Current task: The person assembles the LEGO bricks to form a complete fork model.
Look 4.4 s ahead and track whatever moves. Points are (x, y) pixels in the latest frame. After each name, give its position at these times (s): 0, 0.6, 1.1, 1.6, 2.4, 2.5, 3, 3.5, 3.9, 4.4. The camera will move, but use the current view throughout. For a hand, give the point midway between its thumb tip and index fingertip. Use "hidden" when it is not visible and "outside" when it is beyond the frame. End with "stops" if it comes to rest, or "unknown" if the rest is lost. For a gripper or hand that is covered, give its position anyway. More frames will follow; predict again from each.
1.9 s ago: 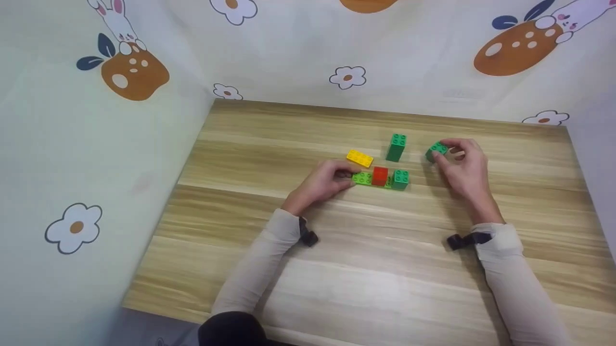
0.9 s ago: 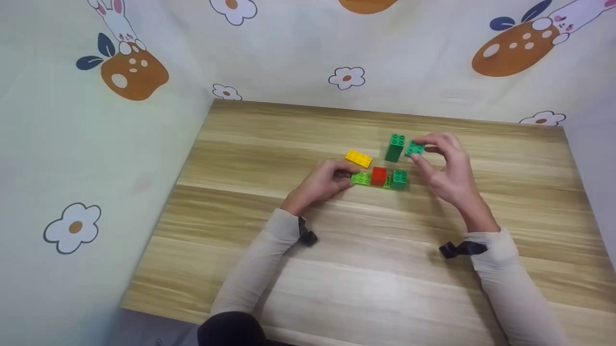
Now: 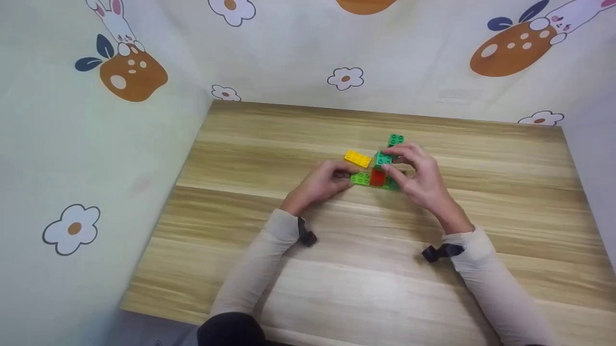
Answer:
small green square brick: (382, 161) (364, 161) (359, 171) stops
right hand: (379, 163) (360, 164) (355, 171) (353, 173) stops

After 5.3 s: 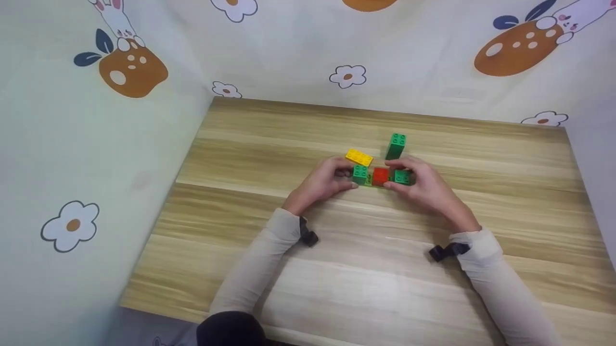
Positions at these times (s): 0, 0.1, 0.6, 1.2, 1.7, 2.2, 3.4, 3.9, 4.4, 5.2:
small green square brick: (360, 175) (360, 175) (360, 175) (359, 174) (360, 174) (359, 173) (361, 159) (357, 164) (357, 166) (355, 169)
lime plate with red and green bricks: (380, 179) (380, 179) (380, 180) (380, 179) (380, 179) (380, 178) (382, 165) (378, 171) stops
flat yellow plate: (359, 157) (359, 157) (359, 157) (359, 157) (360, 162) (361, 164) (373, 182) stops
left hand: (354, 182) (354, 182) (353, 182) (351, 159) (350, 165) (349, 169) (353, 166) (351, 171) stops
right hand: (381, 177) (385, 179) (394, 186) (393, 188) (393, 188) (395, 185) (397, 176) (394, 181) stops

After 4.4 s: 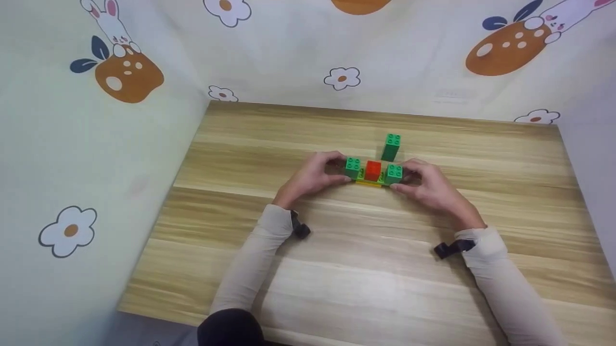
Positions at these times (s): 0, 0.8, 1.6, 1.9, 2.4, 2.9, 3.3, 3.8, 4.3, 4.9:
small green square brick: (353, 167) (351, 170) (352, 171) (352, 172) (351, 172) (352, 171) (353, 168) (351, 163) (343, 153) (347, 137)
lime plate with red and green bricks: (372, 173) (371, 174) (371, 175) (372, 176) (371, 177) (372, 176) (372, 174) (371, 168) (365, 158) (371, 140)
flat yellow plate: (369, 183) (369, 183) (369, 183) (369, 183) (369, 183) (370, 184) (369, 182) (368, 177) (363, 167) (370, 150)
tall green brick stack: (391, 147) (391, 147) (391, 147) (391, 147) (391, 147) (391, 147) (391, 147) (391, 147) (392, 146) (380, 167)
left hand: (346, 175) (346, 177) (345, 179) (345, 181) (345, 181) (346, 179) (346, 174) (341, 168) (336, 160) (341, 146)
right hand: (388, 184) (387, 184) (387, 187) (387, 187) (386, 188) (387, 186) (392, 183) (397, 156) (393, 156) (382, 172)

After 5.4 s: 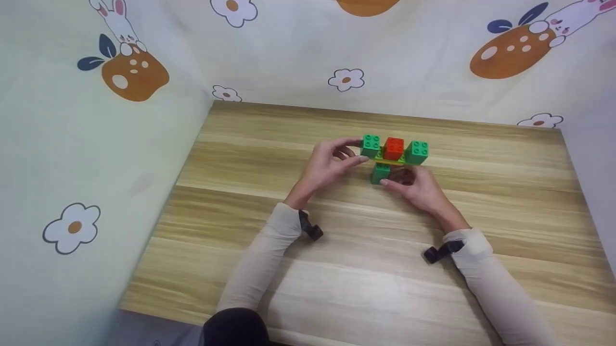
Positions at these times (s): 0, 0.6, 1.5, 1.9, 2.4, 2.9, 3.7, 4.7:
right hand: (381, 177) (407, 164) (407, 165) (407, 163) (407, 163) (406, 164) (407, 166) (412, 159)

